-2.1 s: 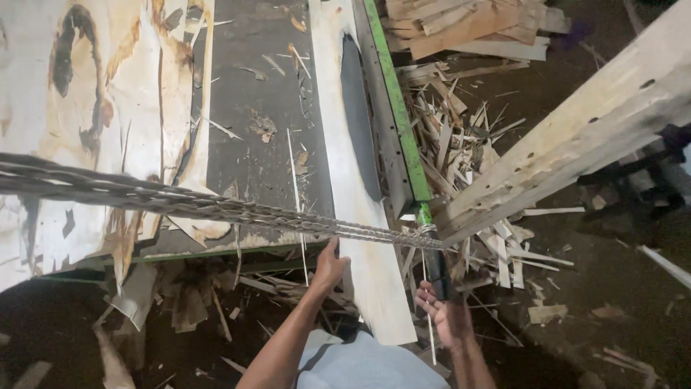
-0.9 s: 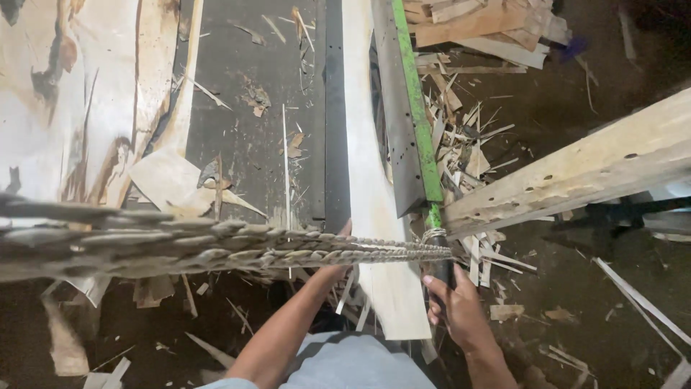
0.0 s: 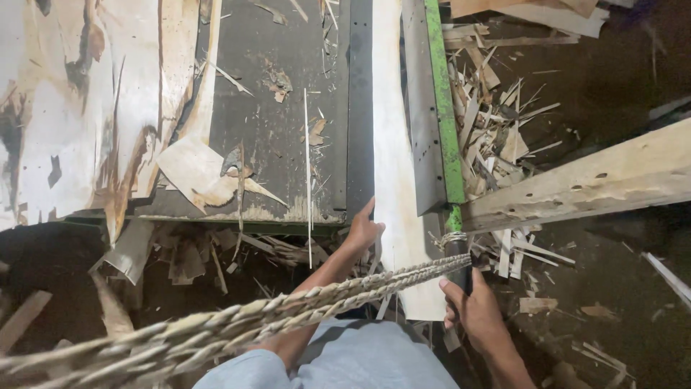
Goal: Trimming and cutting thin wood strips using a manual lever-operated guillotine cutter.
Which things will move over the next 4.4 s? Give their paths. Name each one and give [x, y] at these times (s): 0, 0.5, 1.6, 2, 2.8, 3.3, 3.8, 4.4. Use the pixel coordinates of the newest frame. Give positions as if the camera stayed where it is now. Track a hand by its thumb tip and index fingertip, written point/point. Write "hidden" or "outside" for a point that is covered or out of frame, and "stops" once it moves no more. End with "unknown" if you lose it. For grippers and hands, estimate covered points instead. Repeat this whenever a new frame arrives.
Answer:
green guillotine blade lever: [438, 99] [419, 106] [412, 113] [418, 103] [430, 102] [438, 114] [439, 107] [426, 112]
long pale veneer strip: [393, 146] [380, 138] [371, 133] [365, 120] [348, 106] [221, 135] [213, 143] [215, 136]
left hand: [383, 226]/[374, 197] [372, 222]/[364, 193] [364, 192]/[357, 170] [366, 188]/[367, 183] [356, 138]/[352, 139] [301, 149]/[299, 148] [296, 149]/[290, 146] [297, 144]/[287, 140]
right hand: [441, 281]/[448, 279] [421, 273]/[429, 262] [419, 265]/[431, 243] [440, 258]/[430, 246] [412, 262]/[414, 246] [452, 239]/[444, 224] [434, 263]/[461, 225] [415, 266]/[429, 248]

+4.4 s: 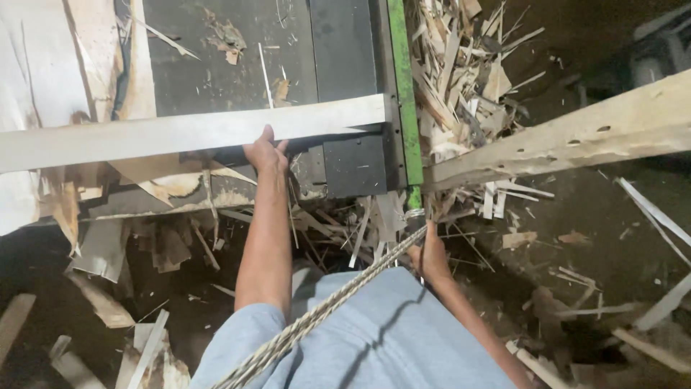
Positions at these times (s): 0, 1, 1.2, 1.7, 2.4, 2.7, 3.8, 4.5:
green guillotine blade lever: [403, 76] [407, 52] [409, 52] [407, 56] [406, 54] [407, 50] [416, 79] [378, 59]
long pale veneer strip: [173, 133] [288, 123] [276, 121] [220, 148] [190, 163] [139, 144] [147, 170] [137, 218]
left hand: [267, 129]/[254, 125] [293, 204]/[283, 172] [267, 193]/[254, 159] [240, 205]/[236, 199] [212, 160]/[212, 163] [185, 145]/[180, 150] [199, 174]/[191, 166] [204, 234]/[207, 229]
right hand: [407, 242]/[419, 222] [420, 251]/[431, 232] [420, 251]/[431, 232] [426, 249]/[434, 231] [426, 247]/[441, 227] [434, 243]/[447, 209] [437, 248]/[439, 231] [380, 280]/[374, 270]

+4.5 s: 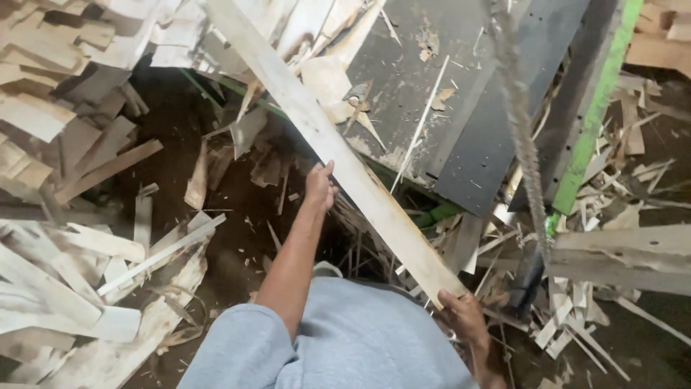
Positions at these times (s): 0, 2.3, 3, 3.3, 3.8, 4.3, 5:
small pointed veneer offcut: [327, 84] [327, 84] [327, 84] [327, 84] [304, 105] [369, 69] [448, 38]
left hand: [332, 163]/[335, 162] [257, 251]/[257, 257] [229, 211]/[232, 210] [197, 145]/[207, 145] [203, 110]/[221, 122] [205, 109]/[220, 119] [216, 114]/[228, 125]

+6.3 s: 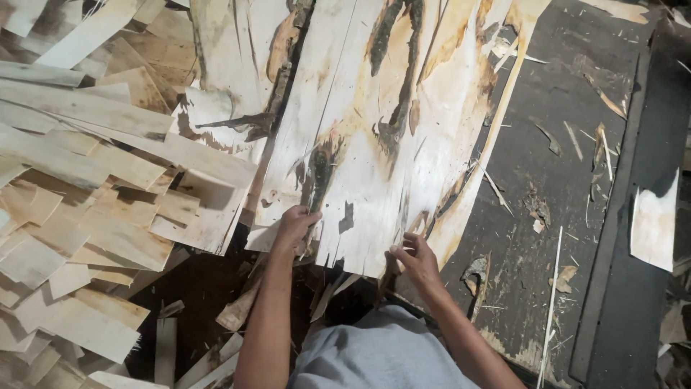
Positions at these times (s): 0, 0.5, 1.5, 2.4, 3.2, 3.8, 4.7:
cracked veneer sheet with oval hole: [367, 135] [360, 127] [368, 145] [491, 182] [514, 197] [512, 198] [528, 206]
left hand: [319, 218]/[312, 212] [347, 234]/[346, 227] [382, 250]/[384, 252] [427, 267]/[416, 238] [425, 299]/[415, 294] [434, 312]/[424, 312] [376, 249]/[367, 237]
right hand: [394, 247]/[402, 238] [414, 262]/[425, 241] [378, 207]/[377, 171] [498, 297]/[523, 283] [493, 331]/[502, 334] [474, 300]/[500, 277] [577, 335]/[575, 330]

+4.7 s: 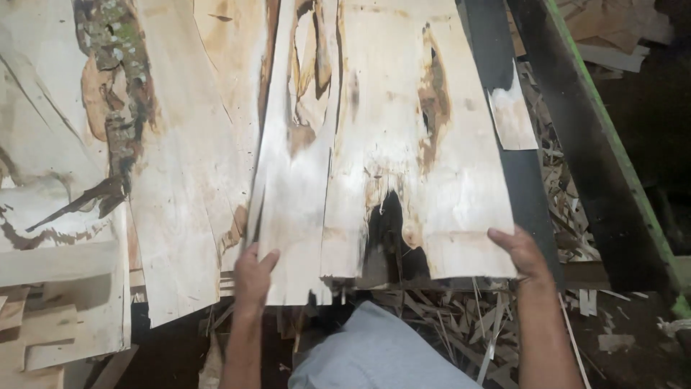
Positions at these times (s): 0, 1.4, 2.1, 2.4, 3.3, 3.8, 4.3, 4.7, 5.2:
cracked veneer sheet with oval hole: [383, 146] [360, 126] [288, 197] stops
veneer sheet with mossy bark edge: [173, 173] [173, 173] [146, 166] [129, 194] [290, 84] [468, 57] [377, 164] [381, 158] [412, 190]
mossy bark piece: [113, 54] [113, 54] [14, 101] outside hidden hidden [407, 64] [415, 64] [413, 91]
left hand: [278, 253]/[267, 243] [225, 272]/[232, 267] [125, 311]/[132, 311] outside [236, 306]/[257, 300] [294, 271]/[342, 221] [337, 242]/[341, 236] [360, 217]/[365, 202] [452, 296]/[443, 285]
right hand: [484, 231]/[483, 225] [449, 241]/[450, 234] [355, 241]/[366, 215] [266, 217]/[266, 202] [278, 156]/[276, 124] [402, 201]/[404, 200] [363, 250]/[375, 226] [384, 268]/[395, 243] [429, 322]/[417, 317]

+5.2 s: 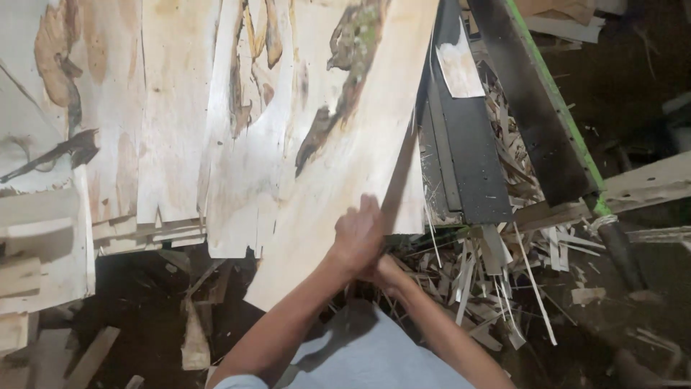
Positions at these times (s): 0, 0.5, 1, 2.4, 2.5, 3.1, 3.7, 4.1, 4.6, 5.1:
veneer sheet with mossy bark edge: [362, 140] [351, 150] [345, 140] [379, 126] [382, 121] [394, 64] [399, 64] [392, 72] [388, 81] [389, 81]
mossy bark piece: [356, 43] [352, 65] [352, 65] [352, 65] [352, 65] [359, 41] [367, 39] [360, 43] [358, 56] [358, 65]
left hand: [380, 215]/[375, 210] [342, 217]/[318, 197] [337, 203]/[313, 184] [347, 171]/[322, 162] [350, 166]/[325, 157] [360, 63]/[342, 50] [366, 36]/[363, 38] [359, 55]/[357, 61] [367, 84]/[350, 79] [362, 92]/[361, 91]
right hand: [378, 261]/[369, 260] [379, 205]/[379, 191] [312, 152]/[291, 124] unknown

